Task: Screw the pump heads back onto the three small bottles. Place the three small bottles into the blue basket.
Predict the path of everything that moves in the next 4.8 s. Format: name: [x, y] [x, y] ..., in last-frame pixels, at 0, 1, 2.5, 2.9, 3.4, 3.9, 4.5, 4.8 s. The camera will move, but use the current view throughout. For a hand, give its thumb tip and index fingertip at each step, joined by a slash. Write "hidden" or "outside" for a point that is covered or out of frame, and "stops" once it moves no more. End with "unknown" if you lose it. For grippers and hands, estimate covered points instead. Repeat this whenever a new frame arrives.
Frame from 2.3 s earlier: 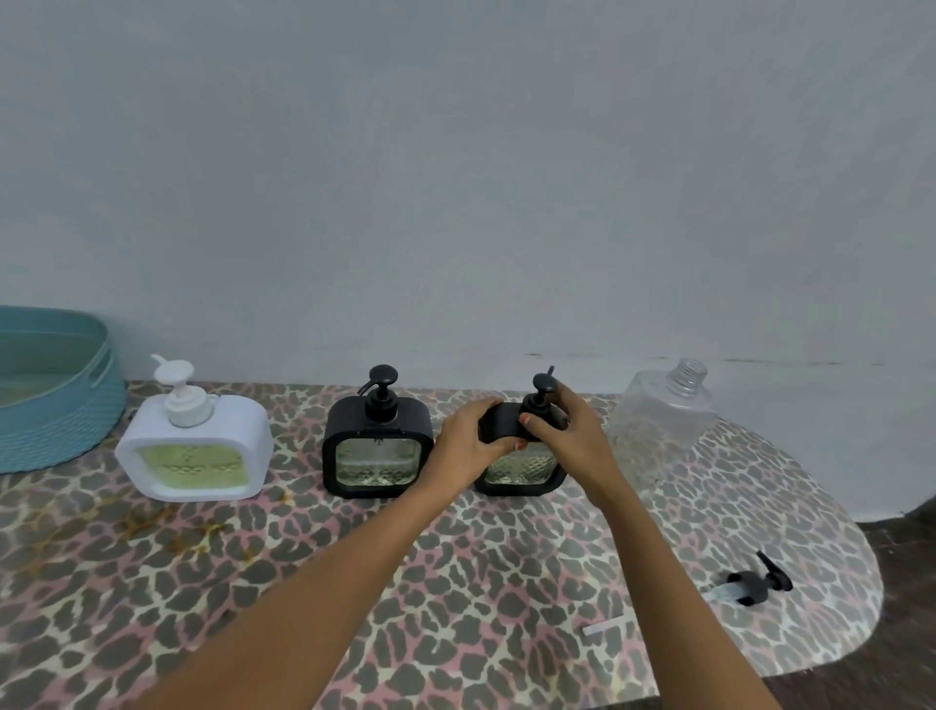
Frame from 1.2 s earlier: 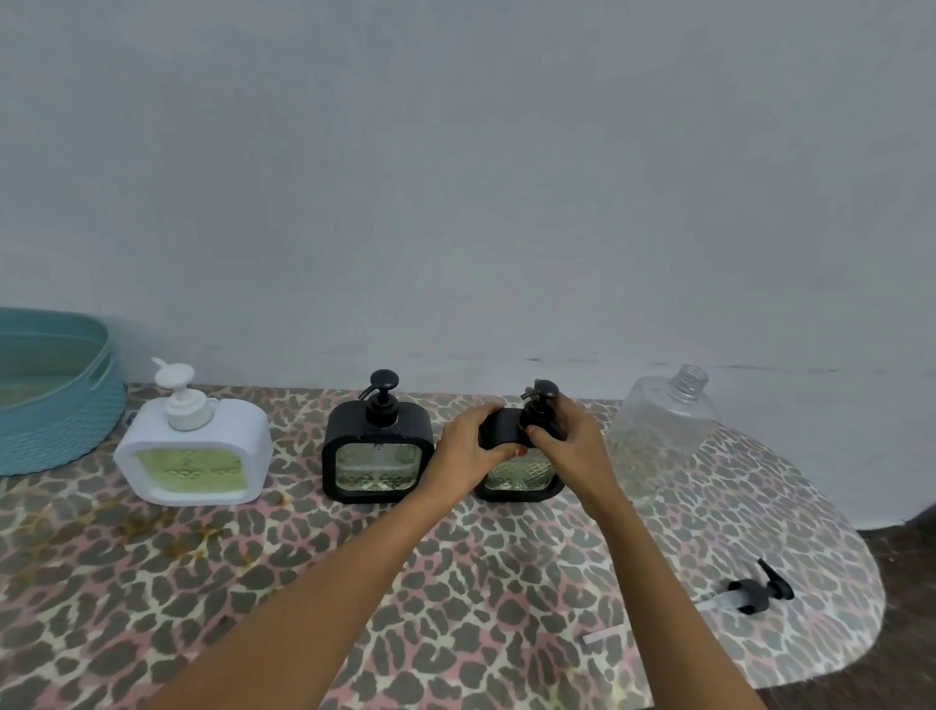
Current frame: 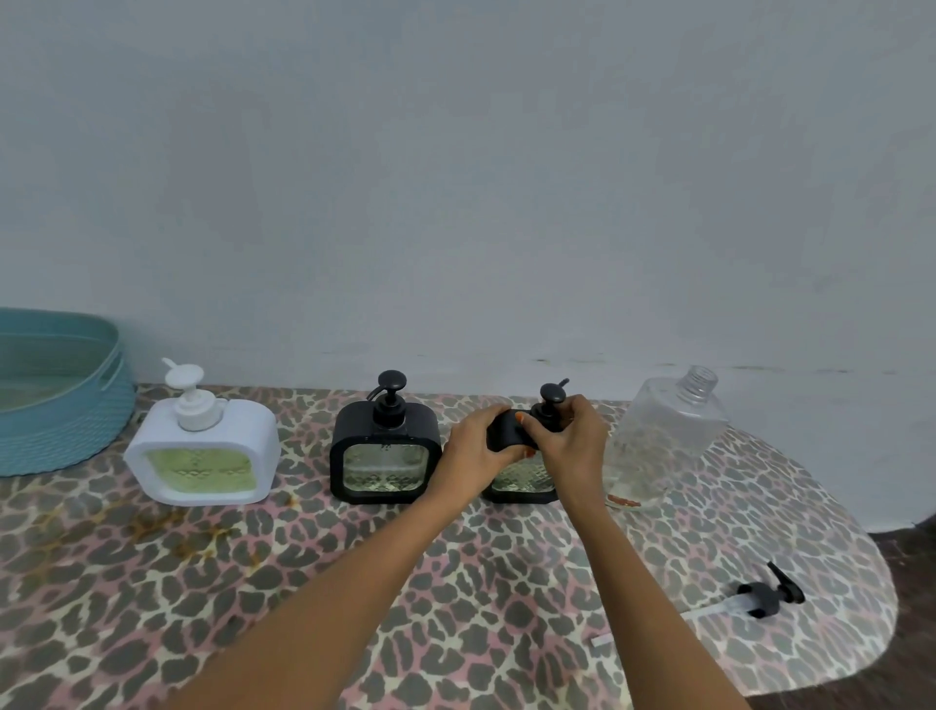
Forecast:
white square soap bottle: [203, 451] [203, 451] [207, 449] [178, 454] outside outside outside outside
left hand: [531, 444]/[518, 409] [517, 446]/[499, 398] [180, 455]/[175, 390] [142, 458]/[138, 394] outside outside outside outside
right hand: [522, 413]/[544, 411] [549, 429]/[556, 410] [221, 452]/[254, 394] [195, 456]/[225, 391] [1, 351]/[17, 270] outside outside outside

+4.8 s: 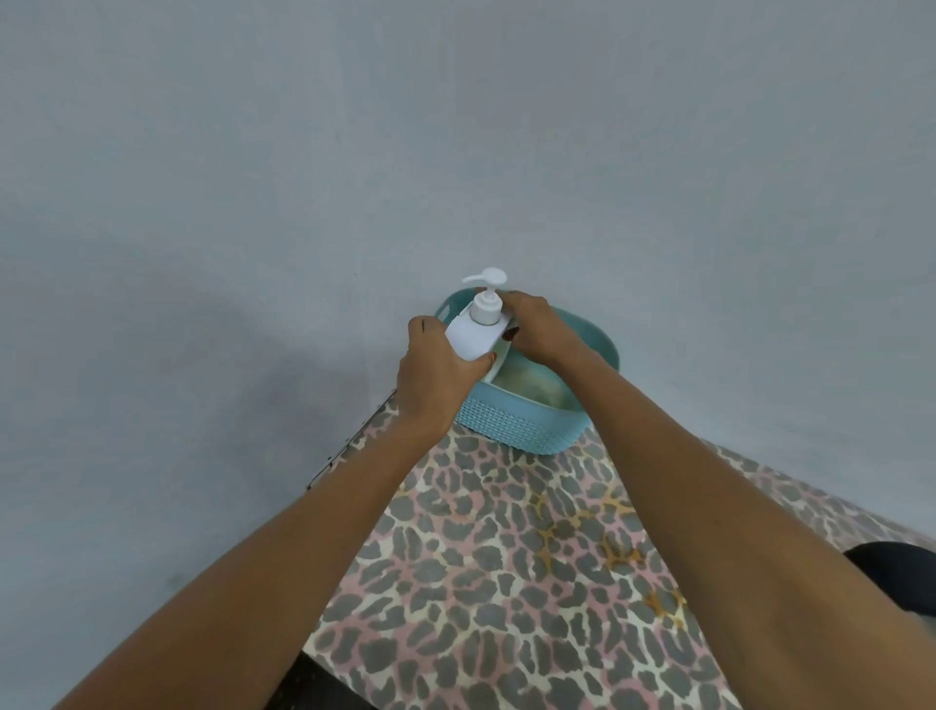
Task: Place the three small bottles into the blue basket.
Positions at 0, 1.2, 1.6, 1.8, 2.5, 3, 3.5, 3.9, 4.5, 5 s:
black square soap bottle: [898, 571] [898, 571] [898, 571] [898, 571] [921, 622] [901, 576] [730, 429] [599, 341] [547, 353] [532, 348]
left hand: [496, 350]/[447, 327] [653, 462]/[615, 407] [866, 583]/[822, 499] [925, 615]/[887, 524] [926, 630]/[903, 539] [930, 596]/[907, 495] [752, 443]/[724, 346] [598, 350]/[566, 285] [549, 373]/[505, 337] [554, 377]/[495, 329]
right hand: [512, 327]/[481, 296] [736, 468]/[721, 442] outside outside outside outside [805, 450]/[817, 363] [651, 345]/[646, 276] [578, 348]/[554, 316] [557, 337]/[536, 317]

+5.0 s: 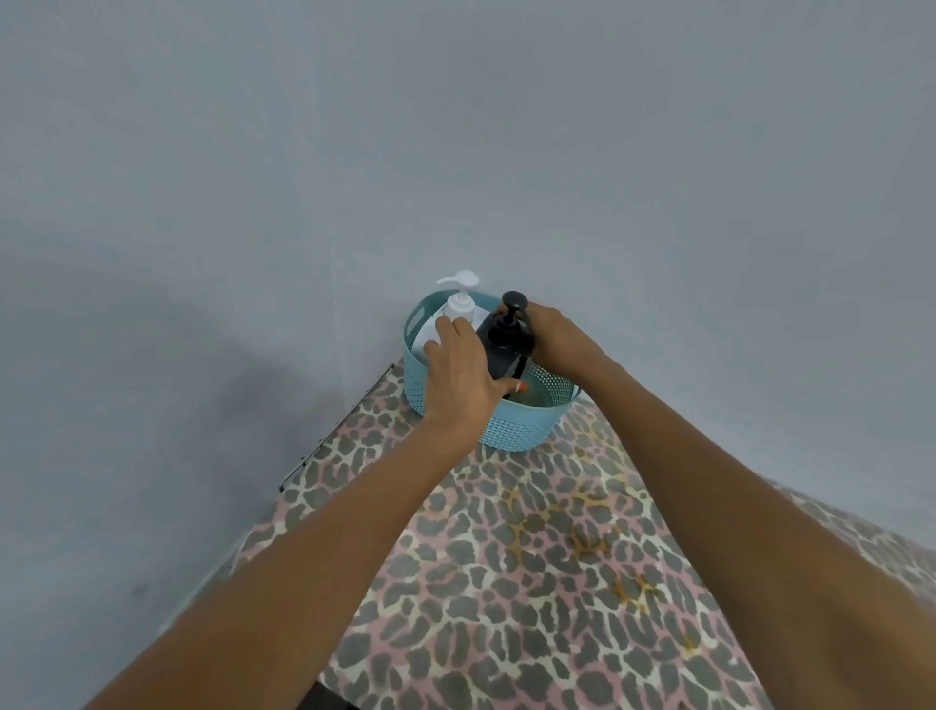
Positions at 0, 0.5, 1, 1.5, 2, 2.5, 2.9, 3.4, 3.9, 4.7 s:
black square soap bottle: outside outside outside outside outside outside outside outside [767, 477] [568, 341]
small black pump head: outside outside outside outside outside outside outside outside [865, 416] [601, 274]
left hand: [524, 375]/[467, 329] [503, 362]/[470, 341] [588, 411]/[566, 380] [813, 540]/[773, 461] outside outside outside outside [795, 495]/[755, 431] [596, 349]/[544, 316]
right hand: [528, 337]/[508, 318] [535, 356]/[534, 333] [666, 404]/[653, 387] [935, 563]/[918, 530] outside outside outside outside [827, 501]/[824, 406] [615, 312]/[573, 273]

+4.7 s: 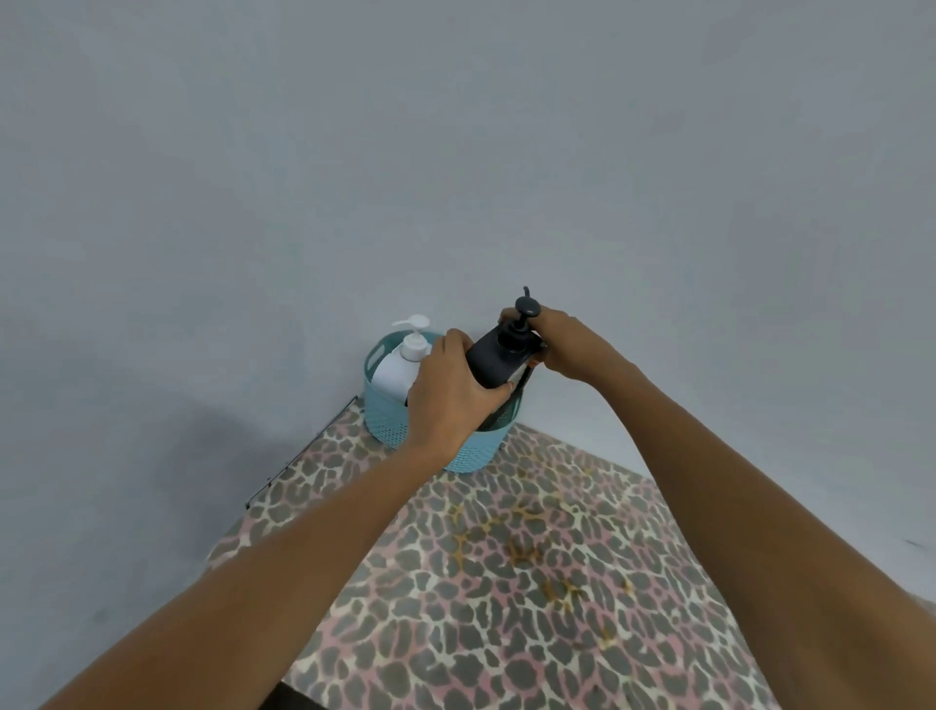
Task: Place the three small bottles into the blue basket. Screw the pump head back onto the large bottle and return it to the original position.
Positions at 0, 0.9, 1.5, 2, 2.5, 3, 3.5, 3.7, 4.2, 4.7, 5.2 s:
black square soap bottle: [500, 373] [479, 397] stops
small black pump head: [521, 319] [489, 365] stops
large clear bottle: outside outside outside outside outside outside outside [897, 627] [736, 599] [728, 611] [719, 610]
left hand: [515, 378]/[474, 352] [488, 404]/[458, 384] [499, 437]/[487, 417] [681, 546]/[671, 517] outside outside outside outside/[904, 584] [765, 656]/[730, 555] [758, 669]/[724, 562] [749, 667]/[725, 573]
right hand: [538, 349]/[504, 318] [500, 387]/[483, 367] [568, 442]/[564, 417] [785, 584]/[786, 551] outside outside outside outside [794, 644]/[834, 608] outside outside

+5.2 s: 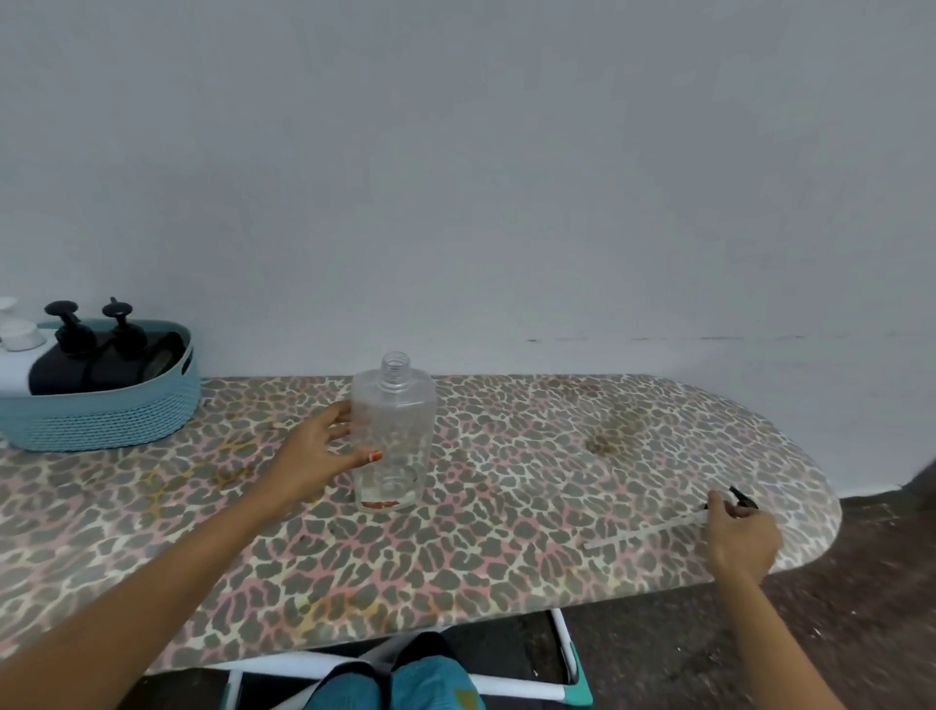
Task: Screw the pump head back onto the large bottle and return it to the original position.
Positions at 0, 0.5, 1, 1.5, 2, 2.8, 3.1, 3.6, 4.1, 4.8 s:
black pump head with long tube: [727, 508] [712, 490] [633, 251] [501, 140] [404, 321] [397, 357] stops
right hand: [715, 492]/[714, 516] [705, 485]/[702, 507] [616, 253]/[635, 243] [479, 148]/[504, 125] [389, 339]/[398, 299] [366, 372]/[396, 327] [386, 367]/[387, 338] [371, 368]/[385, 325] [354, 364]/[406, 340] [368, 373]/[382, 329]

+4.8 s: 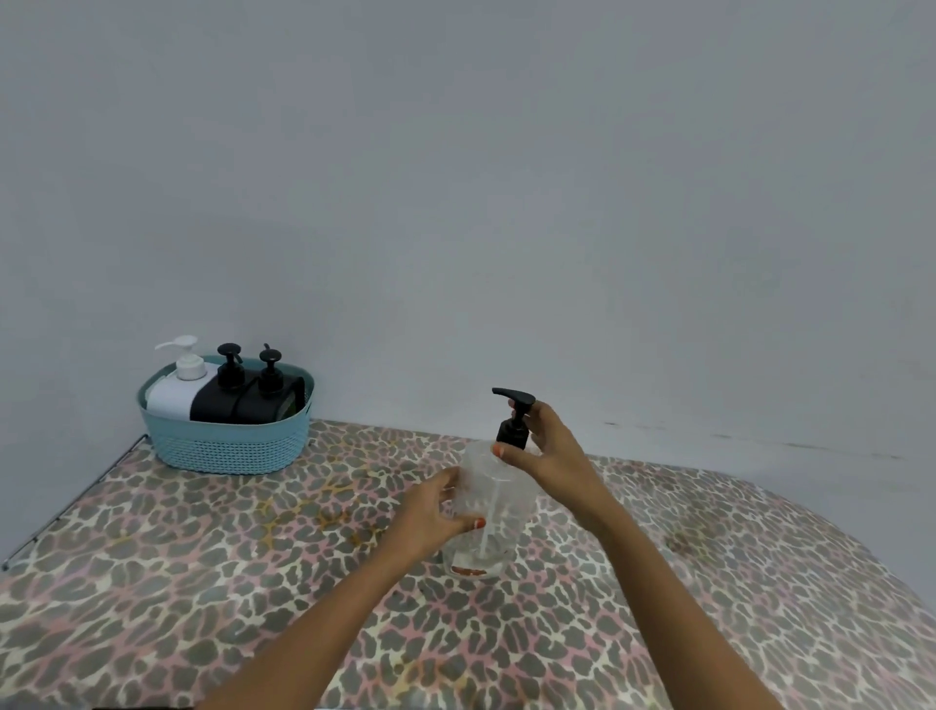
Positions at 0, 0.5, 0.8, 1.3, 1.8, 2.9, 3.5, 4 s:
left hand: [488, 517]/[469, 465] [487, 520]/[467, 466] [488, 521]/[466, 465] [488, 520]/[467, 465] [488, 520]/[466, 464] [488, 516]/[471, 463] [486, 517]/[463, 471] [493, 540]/[478, 495]
right hand: [490, 446]/[502, 407] [502, 452]/[494, 416] [480, 440]/[510, 408] [481, 439]/[510, 413] [483, 437]/[508, 422] [487, 440]/[500, 419] [496, 510]/[522, 474] [494, 549]/[520, 509]

